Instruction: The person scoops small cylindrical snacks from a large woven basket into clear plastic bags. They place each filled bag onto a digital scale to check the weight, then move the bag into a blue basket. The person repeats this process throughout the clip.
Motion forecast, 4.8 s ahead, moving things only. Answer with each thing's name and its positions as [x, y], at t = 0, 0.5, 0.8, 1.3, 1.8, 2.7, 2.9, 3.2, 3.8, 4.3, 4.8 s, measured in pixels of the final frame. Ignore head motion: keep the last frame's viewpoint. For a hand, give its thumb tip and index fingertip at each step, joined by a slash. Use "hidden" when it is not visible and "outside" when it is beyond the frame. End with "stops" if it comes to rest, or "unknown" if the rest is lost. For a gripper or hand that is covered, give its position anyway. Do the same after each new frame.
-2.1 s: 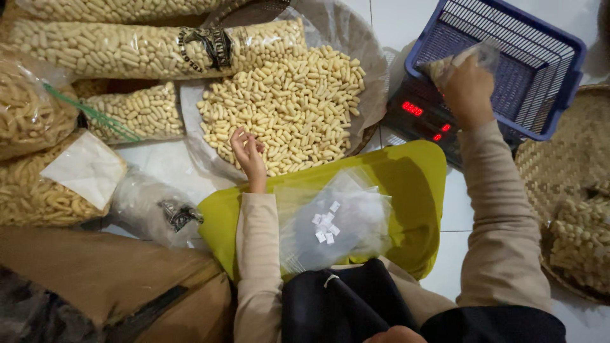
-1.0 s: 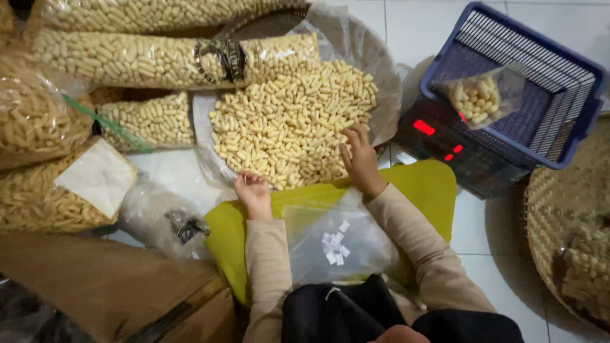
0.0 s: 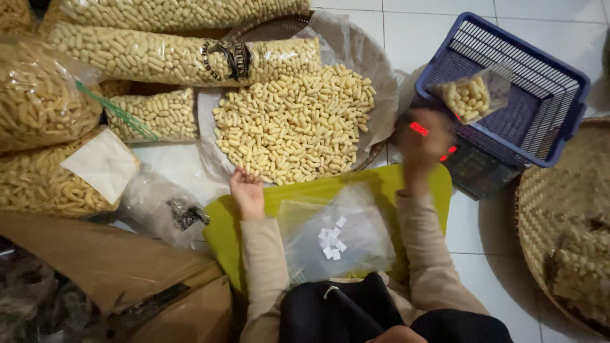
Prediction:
clear plastic bag of snacks: [472, 96] [493, 104] outside [590, 246] [573, 244] [559, 247] stops
clear plastic snack bag: hidden hidden hidden hidden [348, 232] [336, 229] [334, 230] [335, 220] [328, 158] [319, 157] [327, 154]
left hand: [237, 172]/[237, 168] [327, 213]/[325, 202] [328, 215]/[328, 199] [298, 212]/[295, 206] [298, 229]/[291, 226] [289, 234]/[285, 232] [284, 231]/[282, 226] [283, 221]/[277, 210] [312, 149]/[309, 143] [308, 140]/[310, 137] [315, 147]/[323, 134]
right hand: [419, 124]/[423, 116] [552, 108]/[546, 119] outside outside [604, 259]/outside [345, 221]/[336, 203] [352, 208]/[347, 190] [363, 204]/[363, 198] [349, 138]/[351, 132] [322, 149]/[326, 146] [336, 138]/[336, 136]

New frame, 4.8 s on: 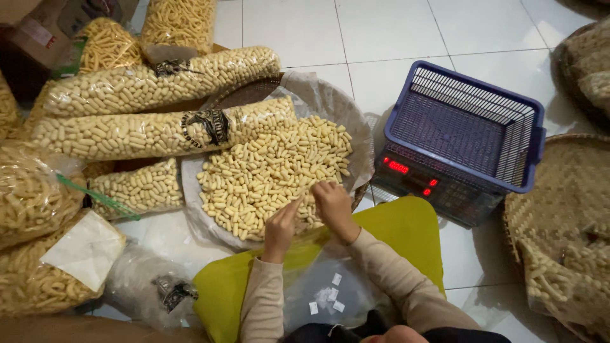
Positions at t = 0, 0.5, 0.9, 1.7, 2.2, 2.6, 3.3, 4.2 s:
clear plastic snack bag: [305, 214] [312, 207] [304, 212] [307, 214] [310, 217] [318, 211] [310, 204] [308, 192]
left hand: [293, 208]/[299, 195] [294, 209]/[299, 194] [289, 212]/[292, 203] [298, 211]/[300, 203] [300, 211]/[300, 203] [309, 213]/[311, 201] [301, 212]/[304, 204] [293, 210]/[292, 196]
right hand: [311, 199]/[310, 198] [322, 180]/[323, 173] [313, 198]/[313, 194] [311, 202]/[311, 193] [308, 205]/[306, 202] [319, 190]/[322, 188] [303, 208]/[312, 207] [296, 237]/[293, 230]

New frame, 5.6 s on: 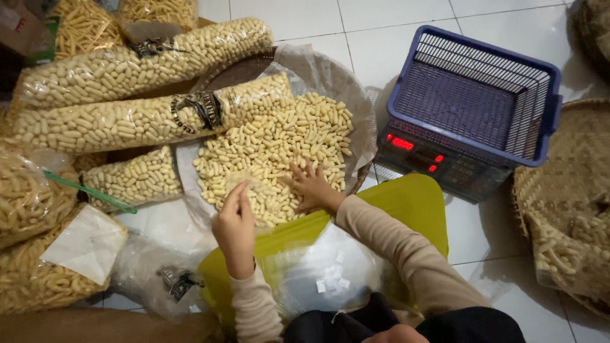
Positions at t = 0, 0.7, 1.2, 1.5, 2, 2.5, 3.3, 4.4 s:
clear plastic snack bag: [255, 195] [296, 181] [292, 187] [292, 178] [282, 173] [292, 176] [279, 169] [288, 180]
left hand: [244, 194]/[244, 182] [283, 169]/[288, 164] [284, 170]/[290, 167] [277, 170]/[277, 162] [268, 167]/[269, 157] [286, 175]/[279, 156] [274, 173]/[264, 155] [283, 177]/[283, 162]
right hand: [293, 207]/[280, 170] [306, 162]/[309, 146] [285, 185]/[282, 163] [306, 152]/[311, 131] [299, 201]/[295, 188] [302, 174]/[298, 160] [306, 155]/[315, 132] [304, 165]/[307, 144]

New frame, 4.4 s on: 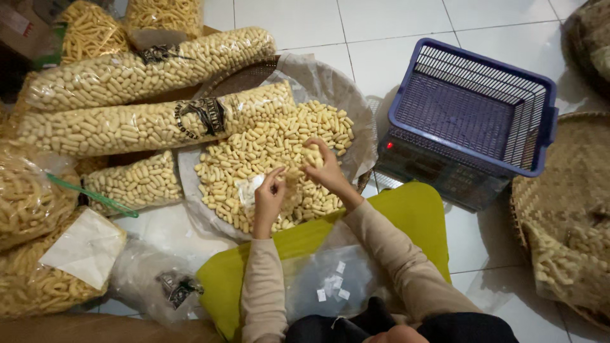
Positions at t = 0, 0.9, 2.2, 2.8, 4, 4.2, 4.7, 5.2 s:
clear plastic snack bag: [288, 185] [261, 183] [288, 177] [272, 189] [282, 180] [281, 181] [273, 188] [279, 184]
left hand: [283, 182]/[283, 167] [241, 187]/[241, 175] [269, 181]/[273, 174] [261, 186]/[256, 183] [277, 191]/[271, 184] [274, 190]/[269, 185] [266, 191]/[260, 186] [275, 198]/[270, 191]
right hand: [304, 170]/[307, 150] [288, 224]/[281, 195] [313, 143]/[316, 128] [297, 219]/[287, 199] [305, 148]/[309, 132] [300, 182]/[302, 162] [294, 203]/[295, 198] [276, 162]/[271, 150]

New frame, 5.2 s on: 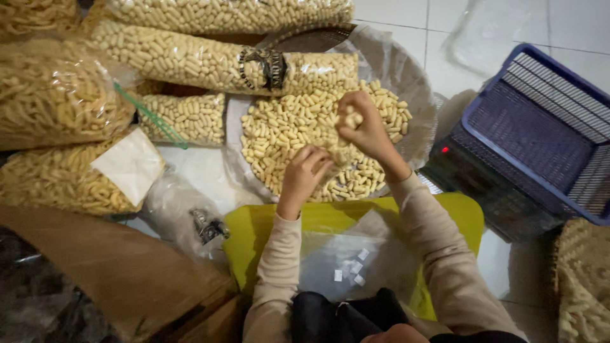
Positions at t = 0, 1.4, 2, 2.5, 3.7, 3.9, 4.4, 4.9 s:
clear plastic snack bag: [337, 151] [334, 149] [339, 149] [340, 150] [352, 154] [358, 160] [426, 134] [546, 128]
left hand: [329, 163]/[326, 154] [333, 165]/[331, 157] [334, 164]/[332, 156] [335, 164]/[333, 157] [339, 166]/[337, 160] [347, 171]/[346, 166] [351, 170]/[350, 146] [342, 165]/[345, 150]
right hand: [340, 127]/[339, 114] [348, 125]/[349, 115] [351, 175]/[355, 161] [354, 170]/[352, 153] [386, 140]/[390, 133] [373, 151]/[378, 148] [476, 138]/[459, 130] [588, 151]/[580, 133]

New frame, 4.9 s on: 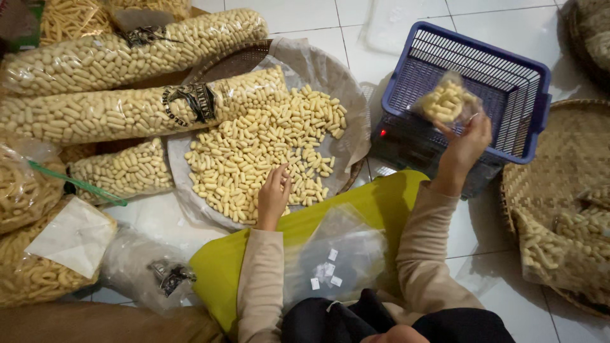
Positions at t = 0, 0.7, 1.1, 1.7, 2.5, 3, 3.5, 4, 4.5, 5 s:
clear plastic snack bag: [446, 101] [442, 102] [442, 102] [442, 102] [434, 98] [434, 103] [434, 103] [434, 103] [446, 99] outside
left hand: [289, 179]/[287, 164] [287, 178]/[285, 166] [287, 179]/[285, 166] [286, 179]/[285, 166] [289, 179]/[287, 168] [289, 180]/[287, 169] [287, 182]/[285, 169] [294, 188]/[296, 182] [319, 210]/[320, 206] [326, 213]/[329, 199]
right hand: [486, 112]/[476, 97] [494, 123]/[501, 122] [513, 140]/[516, 141] [405, 124]/[407, 119] [435, 102]/[442, 95] [371, 137]/[375, 126] [305, 175]/[306, 165] [396, 124]/[417, 116] [481, 109]/[474, 114] outside

